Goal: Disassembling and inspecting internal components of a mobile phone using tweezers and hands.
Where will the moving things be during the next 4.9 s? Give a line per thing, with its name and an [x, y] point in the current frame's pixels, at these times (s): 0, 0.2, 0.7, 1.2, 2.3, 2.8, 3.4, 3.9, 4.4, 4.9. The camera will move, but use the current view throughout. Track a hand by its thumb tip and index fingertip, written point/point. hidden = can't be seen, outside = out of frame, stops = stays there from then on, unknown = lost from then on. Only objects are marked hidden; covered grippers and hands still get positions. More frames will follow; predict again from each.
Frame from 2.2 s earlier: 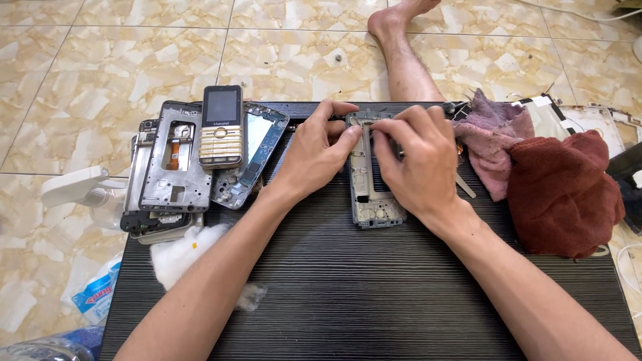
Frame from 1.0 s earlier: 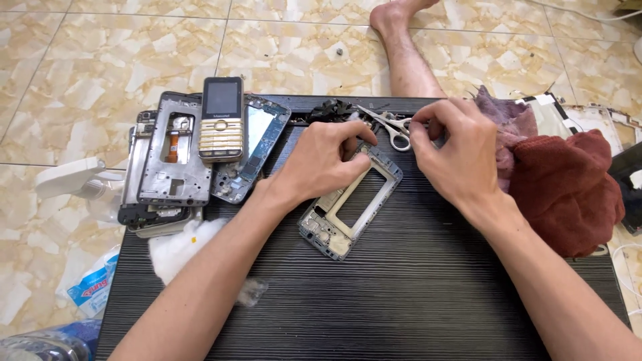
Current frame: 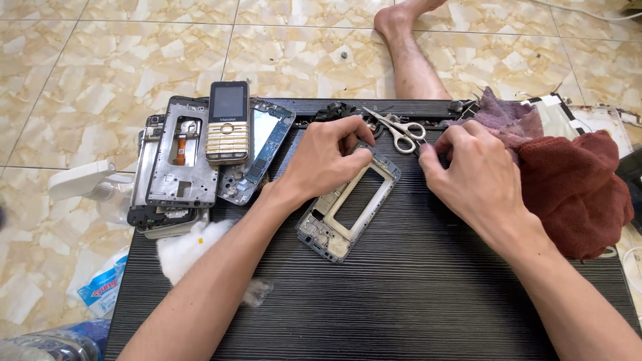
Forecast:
gray phone midframe with rectangular opening: [349, 203] [348, 203] [355, 206] [352, 215] [364, 201] [359, 178] [361, 165] stops
metal tweezers: [427, 146] [431, 149] [411, 118] [269, 147] hidden [389, 122] [392, 122] [389, 144] [382, 127] [374, 121]
left hand: [363, 155]/[368, 150] [363, 155]/[367, 150] [364, 160]/[372, 151] [367, 160]/[364, 154] [364, 160]/[368, 148] [350, 125]/[361, 118] [347, 105]/[367, 100] [341, 112]/[361, 106] [344, 110]/[367, 105] [337, 109]/[359, 103]
right hand: [429, 149]/[446, 157] [436, 154]/[450, 161] [409, 129]/[420, 112] [294, 135]/[279, 140] [259, 182]/[255, 172] [407, 124]/[391, 116] [407, 126]/[392, 123] [398, 146]/[378, 144] [402, 133]/[381, 132] [395, 131]/[374, 128]

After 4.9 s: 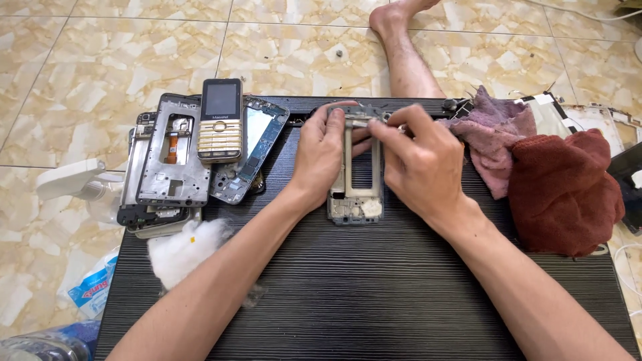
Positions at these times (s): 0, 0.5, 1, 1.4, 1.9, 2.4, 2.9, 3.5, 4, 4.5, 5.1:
gray phone midframe with rectangular opening: [357, 166] [356, 165] [361, 168] [357, 165] [350, 157] [349, 155] [326, 138] [329, 138] [328, 137] [334, 133] [344, 138]
metal tweezers: [369, 120] [391, 121] [385, 125] [386, 120] [386, 120] [386, 129] [373, 158] [376, 158] [378, 158] [361, 166] [362, 163]
left hand: [333, 109]/[356, 103] [331, 109]/[350, 101] [339, 113]/[357, 104] [333, 109]/[352, 99] [336, 97]/[348, 75] [322, 97]/[345, 80] [292, 87]/[309, 65] [295, 90]/[308, 66] [292, 91]/[305, 67] [297, 89]/[315, 68] [311, 85]/[332, 66]
right hand: [391, 131]/[370, 127] [408, 124]/[391, 121] [405, 129]/[385, 126] [407, 126]/[387, 122] [405, 126]/[386, 120] [405, 134]/[389, 133] [391, 155]/[377, 161] [393, 159]/[385, 167] [392, 156]/[388, 168] [378, 167]/[369, 173] [383, 160]/[367, 169]

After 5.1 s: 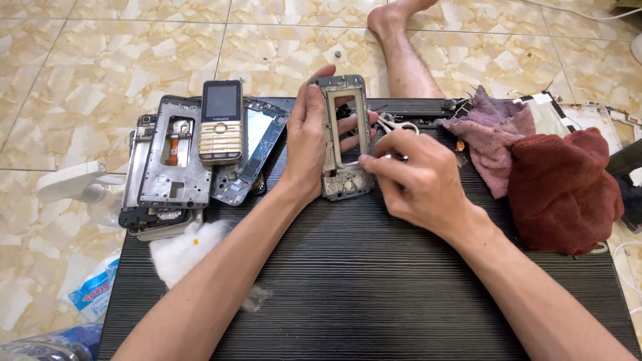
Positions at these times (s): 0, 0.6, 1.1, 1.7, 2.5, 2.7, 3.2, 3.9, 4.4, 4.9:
gray phone midframe with rectangular opening: [342, 137] [356, 157] [355, 158] [358, 152] [356, 159] [362, 174] [381, 173] [358, 189] [354, 159] [355, 158]
metal tweezers: [361, 162] [377, 134] [376, 144] [382, 126] [376, 137] [375, 120] [273, 162] [301, 128] [393, 121] [398, 113]
left hand: [309, 85]/[330, 66] [339, 99]/[364, 88] [339, 99]/[368, 91] [356, 98]/[385, 86] [353, 167]/[371, 102] [367, 179]/[386, 131] [357, 171]/[369, 147] [359, 166]/[371, 134] [360, 166]/[375, 81] [353, 163]/[373, 94]
right hand: [382, 159]/[366, 168] [392, 135]/[380, 140] [392, 142]/[376, 151] [397, 139]/[384, 125] [394, 145]/[381, 136] [392, 130]/[380, 117] [293, 156]/[268, 159] [315, 128]/[295, 126] [403, 126]/[391, 107] [429, 97]/[415, 120]

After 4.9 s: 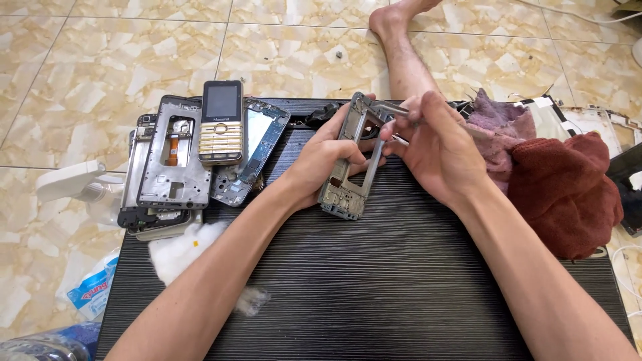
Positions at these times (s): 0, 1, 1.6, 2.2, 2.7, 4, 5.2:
gray phone midframe with rectangular opening: [355, 157] [355, 170] [355, 178] stops
metal tweezers: [399, 112] [431, 122] [441, 117] [441, 120] [433, 125] stops
left hand: [354, 162]/[374, 93] [362, 169]/[389, 121] [348, 189]/[391, 156] [345, 190]/[389, 161] [348, 188]/[389, 159] [352, 188]/[384, 135] [356, 185]/[381, 132]
right hand: [431, 96]/[417, 119] [394, 131]/[404, 120] [407, 126]/[419, 120] [405, 139]/[416, 127] [392, 149]/[406, 137] [388, 148]/[407, 133] [387, 144]/[408, 134]

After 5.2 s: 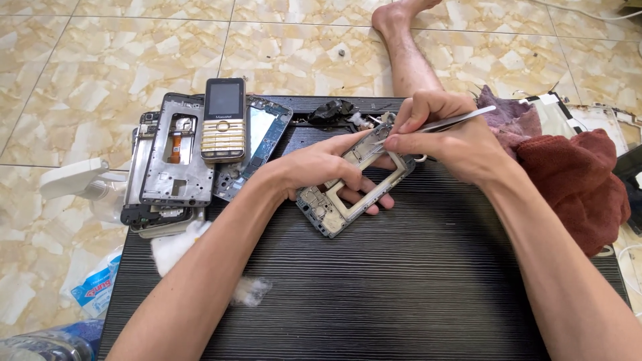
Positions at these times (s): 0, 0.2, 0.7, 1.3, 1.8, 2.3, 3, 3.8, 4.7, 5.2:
metal tweezers: [438, 124] [433, 129] [429, 130] [439, 123] [428, 131] [421, 140] [427, 134] stops
right hand: [388, 143]/[408, 133] [381, 146]/[399, 135] [379, 149]/[397, 138] [390, 142]/[410, 132] [377, 151]/[397, 142] [370, 161]/[387, 151] [378, 153]/[393, 147] stops

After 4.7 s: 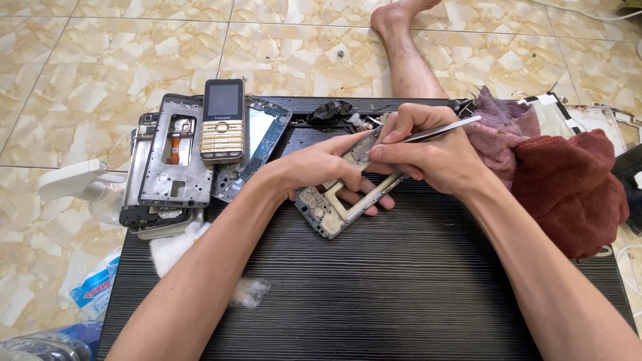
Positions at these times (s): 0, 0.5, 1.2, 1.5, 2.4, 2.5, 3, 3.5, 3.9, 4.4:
metal tweezers: [424, 134] [425, 133] [426, 137] [437, 129] stops
right hand: [376, 151]/[396, 146] [377, 149]/[397, 144] [375, 153]/[394, 147] [386, 145]/[407, 140] [388, 143]/[408, 138] [387, 142]/[409, 136] [390, 141]/[410, 135] [386, 143]/[406, 139] [392, 137]/[413, 131] [389, 144]/[407, 136]

